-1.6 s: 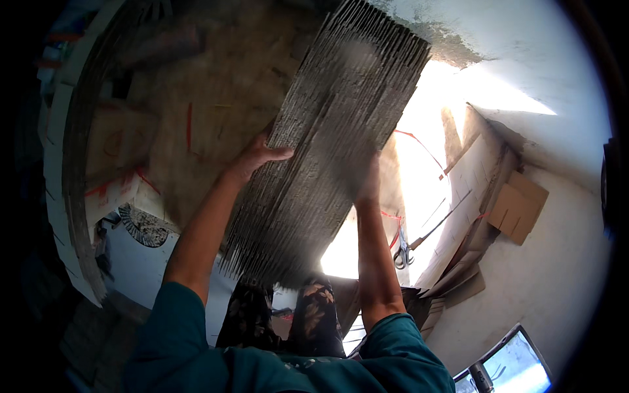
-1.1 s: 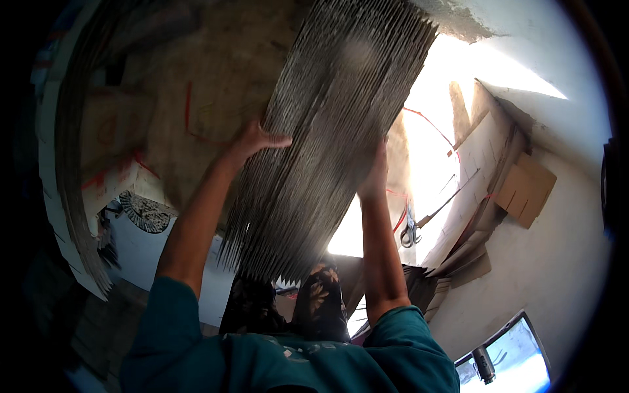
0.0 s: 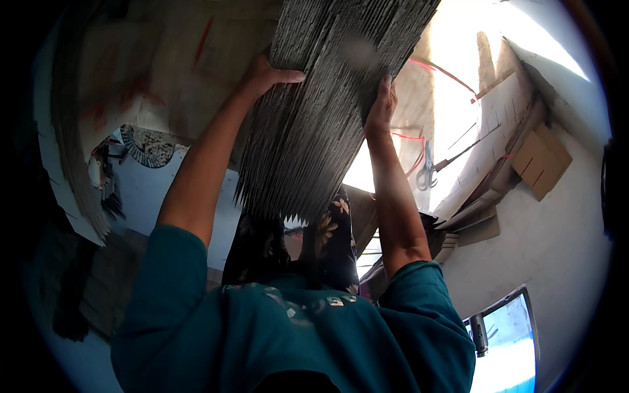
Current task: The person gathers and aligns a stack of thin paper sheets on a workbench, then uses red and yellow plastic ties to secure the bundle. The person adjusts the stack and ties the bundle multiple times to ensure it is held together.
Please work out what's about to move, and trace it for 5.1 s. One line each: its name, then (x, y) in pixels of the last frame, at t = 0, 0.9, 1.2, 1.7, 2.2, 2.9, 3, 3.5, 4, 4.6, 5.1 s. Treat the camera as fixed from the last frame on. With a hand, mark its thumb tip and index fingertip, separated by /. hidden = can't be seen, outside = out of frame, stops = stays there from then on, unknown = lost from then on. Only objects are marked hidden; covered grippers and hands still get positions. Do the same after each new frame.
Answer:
large stack of cardboard sheets: (322, 96) (325, 81) (329, 84) (341, 72) (352, 58) (350, 59) stops
left hand: (303, 78)/(294, 52) (274, 53)/(282, 34) (276, 50)/(288, 41) (296, 68)/(288, 35) (301, 77)/(290, 39) (296, 78)/(284, 44) stops
right hand: (388, 77)/(384, 68) (272, 98)/(278, 48) (267, 161)/(253, 125) (267, 200)/(243, 181) (450, 39)/(467, 36) (452, 8)/(466, 12) (455, 11)/(468, 10) outside/(444, 4) outside outside outside

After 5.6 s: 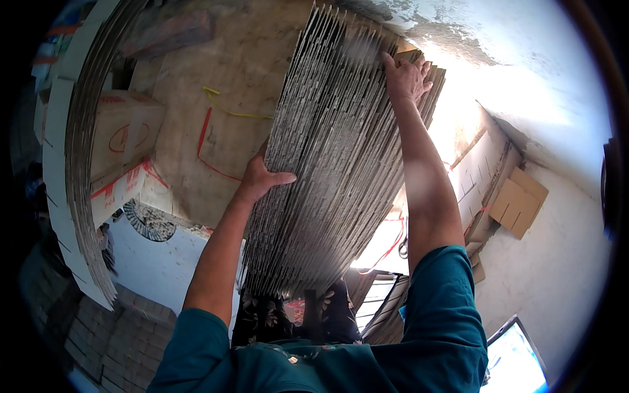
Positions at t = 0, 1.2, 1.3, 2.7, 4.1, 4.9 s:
large stack of cardboard sheets: (336, 155) (336, 153) (336, 153) (336, 158) (330, 172) (331, 168)
left hand: (294, 178)/(283, 137) (291, 178)/(279, 137) (291, 178)/(279, 137) (296, 172)/(277, 132) (101, 224)/(78, 216) (84, 198)/(42, 162)
right hand: (388, 56)/(399, 61) (372, 57)/(352, 35) (372, 58)/(353, 37) (348, 45)/(321, 25) (273, 160)/(286, 154) (278, 160)/(287, 156)

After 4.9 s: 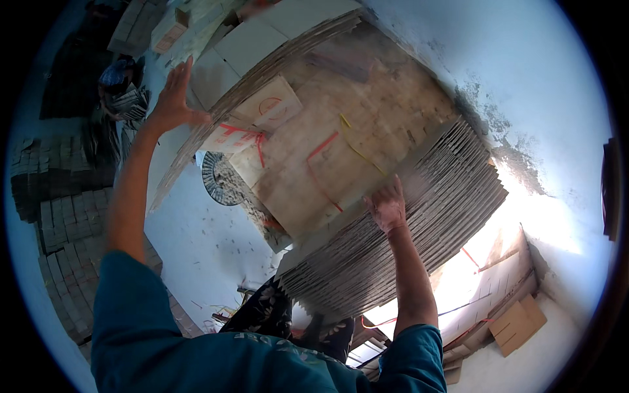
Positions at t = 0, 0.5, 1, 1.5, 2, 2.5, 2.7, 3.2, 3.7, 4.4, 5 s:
thin bunch of cardboard sheets: (218, 86) (220, 81) (201, 77) (162, 83) (377, 176) (379, 184) (376, 187) (374, 190) hidden hidden hidden
left hand: (206, 119)/(192, 60) (207, 113)/(206, 58) (185, 93)/(214, 55) (140, 122)/(171, 76) (355, 194)/(377, 176) (357, 194)/(387, 175) (358, 194)/(389, 170) (362, 194)/(386, 175) (350, 229)/(356, 198) (360, 171)/(351, 166) (359, 148)/(352, 150)

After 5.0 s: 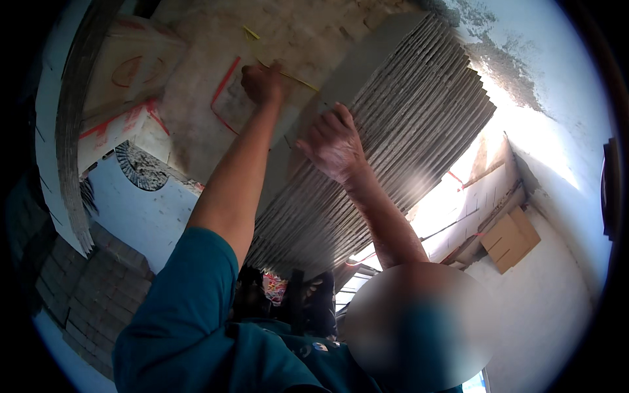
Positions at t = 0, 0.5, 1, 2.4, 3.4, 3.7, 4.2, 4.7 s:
large stack of cardboard sheets: (369, 152) (372, 150) (373, 155) (385, 160) (377, 170) stops
yellow plastic tie: (285, 75) (297, 39) (383, 117) (424, 173) (425, 176) (431, 186) (425, 181) (429, 180)
red plastic tie: (456, 178) (456, 178) (456, 178) hidden (428, 168) (423, 173) (430, 204) (458, 228)
left hand: (278, 66)/(270, 71) (306, 54)/(308, 57) (373, 110)/(377, 109) (454, 232)/(457, 233) (425, 178)/(427, 181) (431, 173)/(429, 171) (428, 174)/(427, 172) (432, 186)/(432, 187)
right hand: (304, 143)/(316, 137) (301, 145)/(317, 137) (302, 144)/(307, 135) (305, 152)/(317, 142) (412, 173)/(420, 165) (410, 175)/(409, 171) (406, 196)/(404, 200) (447, 198)/(440, 201)

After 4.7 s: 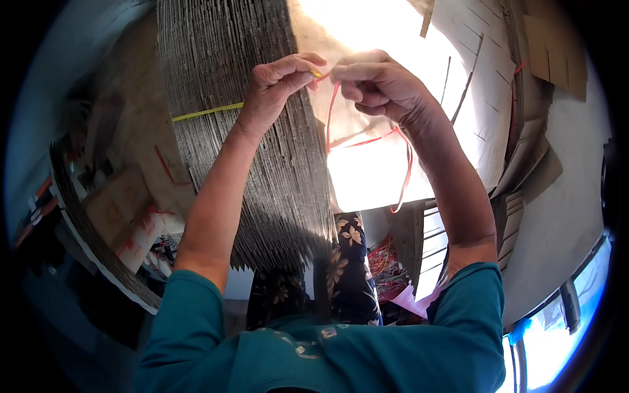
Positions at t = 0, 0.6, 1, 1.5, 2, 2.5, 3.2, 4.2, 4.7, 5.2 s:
yellow plastic tie: (216, 110) (217, 111) (213, 112) (233, 108) (252, 108) (268, 107) (285, 96) (212, 111) (297, 93) (268, 98)
red plastic tie: (332, 98) (250, 37) (244, 52) (274, 66) (237, 88) (229, 144) (236, 105) (243, 77) (241, 81) (249, 79)
left hand: (316, 78)/(322, 78) (315, 78)/(324, 78) (317, 74)/(322, 69) (175, 117)/(169, 106) (235, 121)/(232, 102) (278, 95)/(295, 88) (261, 109)/(254, 109) (268, 98)/(262, 112) (268, 96)/(259, 112) (257, 90)/(247, 114)
right hand: (339, 69)/(339, 81) (318, 86)/(312, 70) (304, 88)/(297, 91) (317, 75)/(301, 97) (311, 99)/(303, 100) (298, 103)/(290, 91) (332, 81)/(338, 97) (349, 110)/(331, 110) (311, 90)/(312, 98) (305, 72)/(314, 99)

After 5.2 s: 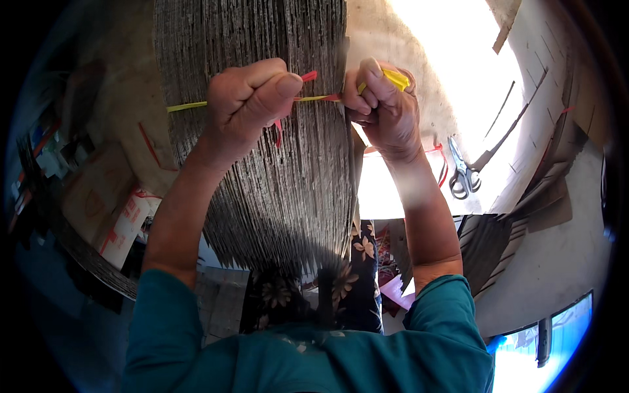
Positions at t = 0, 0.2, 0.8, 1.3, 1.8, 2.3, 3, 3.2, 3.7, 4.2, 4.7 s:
yellow plastic tie: (313, 98) (313, 98) (270, 99) (373, 61) (219, 100) (213, 101) (211, 102) (207, 100) (324, 86) (311, 93) (266, 87)
red plastic tie: (306, 79) (299, 75) (444, 138) (410, 84) (385, 43) (351, 67) (347, 91) (345, 88) (344, 84) (341, 72) (357, 69)
left hand: (294, 81)/(270, 112) (284, 79)/(263, 112) (437, 148)/(411, 143) (368, 56)/(412, 17) (350, 93)/(348, 94) (347, 94)/(342, 102) (335, 88)/(329, 95) (319, 84)/(312, 87) (313, 72)/(302, 75) (296, 67)/(286, 67) (198, 178)/(172, 157)
right hand: (368, 62)/(371, 104) (366, 61)/(372, 104) (354, 68)/(354, 75) (368, 99)/(359, 100) (358, 88)/(357, 72) (351, 94)/(351, 84) (363, 103)/(359, 98) (365, 102)/(364, 102) (358, 107)/(354, 107) (346, 112)/(348, 104) (367, 152)/(372, 125)

